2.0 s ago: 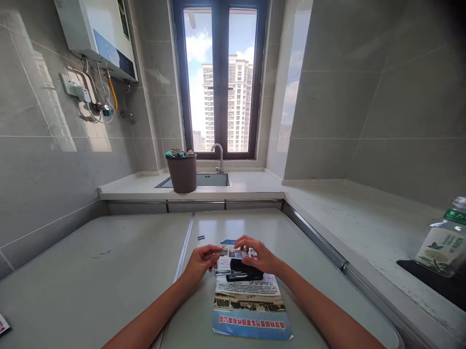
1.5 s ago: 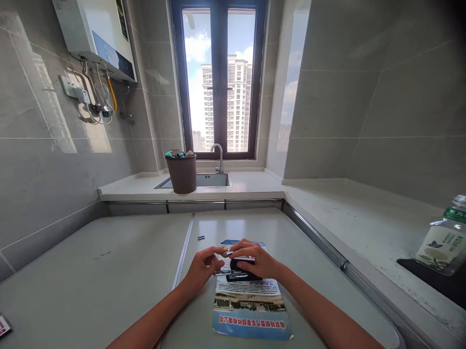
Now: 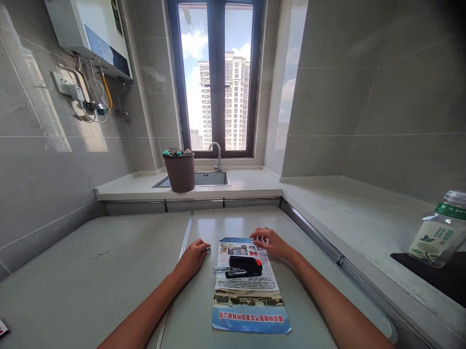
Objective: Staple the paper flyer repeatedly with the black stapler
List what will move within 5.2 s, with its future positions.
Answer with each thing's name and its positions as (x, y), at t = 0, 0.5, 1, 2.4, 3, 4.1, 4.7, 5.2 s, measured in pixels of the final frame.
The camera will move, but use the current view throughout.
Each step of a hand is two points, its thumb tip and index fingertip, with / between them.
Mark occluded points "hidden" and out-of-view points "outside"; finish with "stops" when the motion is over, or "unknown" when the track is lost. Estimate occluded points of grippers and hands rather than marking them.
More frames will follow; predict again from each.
black stapler: (245, 267) (242, 266) (242, 262) (242, 262) (242, 263) (248, 257) (245, 262) (237, 273)
left hand: (205, 251)/(212, 249) (207, 249)/(211, 251) (215, 252)/(219, 252) (221, 269)/(227, 267) (222, 272)/(227, 269) (223, 271)/(235, 263) (225, 270)/(227, 266) (226, 272)/(228, 262)
right hand: (254, 243)/(250, 240) (242, 275)/(241, 264) (243, 269)/(243, 261) (243, 267)/(243, 261) (243, 268)/(242, 261) (247, 264)/(249, 257) (245, 269)/(246, 260) (237, 280)/(235, 268)

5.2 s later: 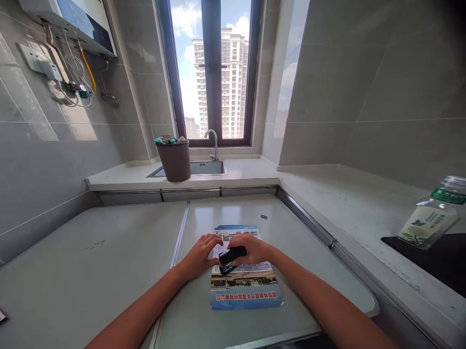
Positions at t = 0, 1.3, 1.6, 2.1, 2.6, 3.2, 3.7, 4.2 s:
black stapler: (232, 258) (266, 233) (267, 235) (266, 235) (265, 236) (264, 237) (260, 236) (272, 226)
printed paper flyer: (242, 273) (239, 259) (239, 258) (239, 258) (239, 258) (239, 258) (239, 257) (276, 258)
right hand: (233, 264)/(231, 253) (262, 239)/(256, 233) (258, 235)/(253, 232) (257, 236)/(253, 233) (256, 239)/(253, 238) (256, 238)/(252, 237) (257, 243)/(255, 241) (275, 231)/(273, 225)

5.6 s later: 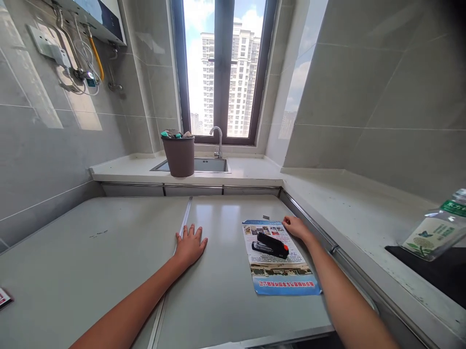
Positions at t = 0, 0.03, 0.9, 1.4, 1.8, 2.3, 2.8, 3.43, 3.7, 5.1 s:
printed paper flyer: (277, 260) (277, 260) (277, 260) (277, 260) (277, 260) (259, 260) (216, 266) (208, 267) (208, 268) (237, 270)
strip of staples: (266, 217) (266, 217) (266, 217) (266, 217) (266, 216) hidden hidden (196, 220) stops
left hand: (205, 238)/(201, 228) (205, 238)/(201, 228) (204, 238)/(201, 229) (204, 239)/(200, 229) (204, 239)/(200, 229) (202, 234)/(200, 226) (195, 235)/(195, 228) (189, 236)/(188, 229) (190, 236)/(189, 229) (213, 243)/(218, 242)
right hand: (282, 220)/(283, 224) (282, 221)/(283, 225) (283, 221)/(281, 224) (281, 219)/(280, 222) (266, 219)/(265, 218) (255, 221)/(257, 214) (207, 228)/(204, 219) (214, 222)/(209, 220) (215, 245)/(209, 237) (245, 248)/(238, 242)

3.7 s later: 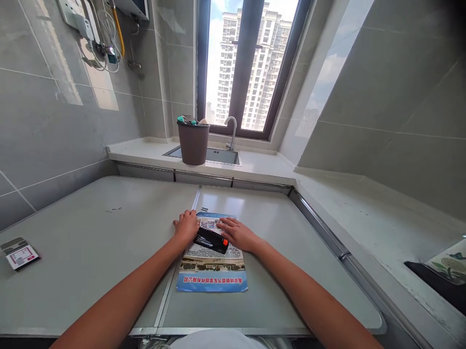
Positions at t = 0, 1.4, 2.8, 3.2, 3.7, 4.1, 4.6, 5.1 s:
printed paper flyer: (213, 255) (240, 261) (214, 260) (214, 260) (214, 260) (214, 260) (229, 258) (250, 255)
left hand: (198, 222)/(197, 216) (220, 233)/(225, 232) (188, 212)/(183, 206) (188, 212)/(183, 206) (188, 212)/(183, 206) (188, 213)/(183, 207) (187, 213)/(183, 207) (212, 222)/(218, 221)
right hand: (222, 235)/(216, 226) (252, 241)/(245, 234) (275, 216)/(276, 223) (270, 220)/(271, 223) (270, 219)/(270, 224) (237, 243)/(227, 234) (247, 249)/(238, 239) (262, 242)/(256, 238)

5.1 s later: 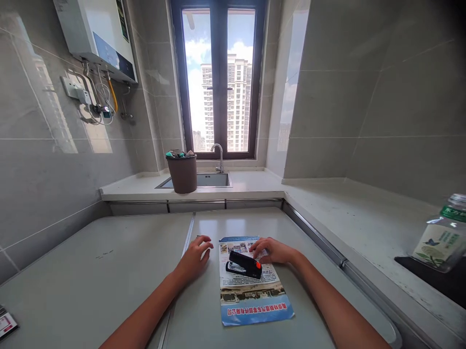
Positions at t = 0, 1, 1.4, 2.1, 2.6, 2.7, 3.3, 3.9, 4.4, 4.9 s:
black stapler: (244, 266) (241, 261) (240, 254) (240, 255) (240, 254) (240, 254) (239, 253) (235, 247) (233, 252) (232, 249)
left hand: (207, 250)/(214, 248) (219, 267)/(227, 262) (218, 268)/(224, 264) (219, 268)/(227, 262) (220, 269)/(231, 269) (220, 269)/(231, 269) (220, 268)/(230, 268) (216, 252)/(215, 242) (217, 256)/(218, 249) (215, 253)/(216, 246)
right hand: (260, 264)/(254, 261) (247, 269)/(244, 258) (244, 259)/(241, 250) (250, 244)/(253, 253) (251, 244)/(253, 253) (250, 244)/(253, 253) (240, 257)/(238, 246) (244, 250)/(237, 246) (238, 257)/(232, 257) (243, 251)/(234, 248)

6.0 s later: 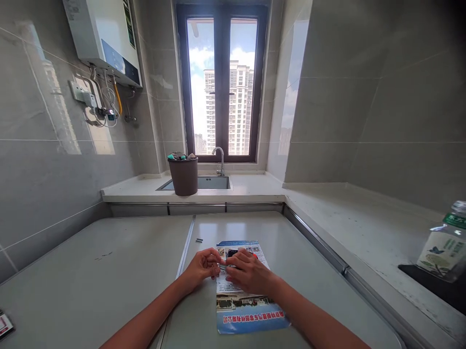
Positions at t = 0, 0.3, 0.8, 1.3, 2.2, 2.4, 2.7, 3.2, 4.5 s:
strip of staples: (199, 240) (199, 240) (200, 245) (202, 249) (216, 253) (217, 253) (219, 257) hidden hidden
strip of staples: (221, 264) (221, 268) (269, 237) stops
left hand: (221, 271)/(220, 263) (222, 275)/(222, 265) (204, 253)/(204, 241) (197, 251)/(204, 250) (213, 257)/(220, 256) (214, 256)/(219, 258) (218, 257)/(221, 259) (216, 258)/(224, 257) (221, 265)/(223, 265)
right hand: (230, 275)/(226, 273) (230, 276)/(226, 278) (272, 237)/(266, 237) (269, 242)/(265, 238) (239, 265)/(234, 251) (239, 266)/(234, 252) stops

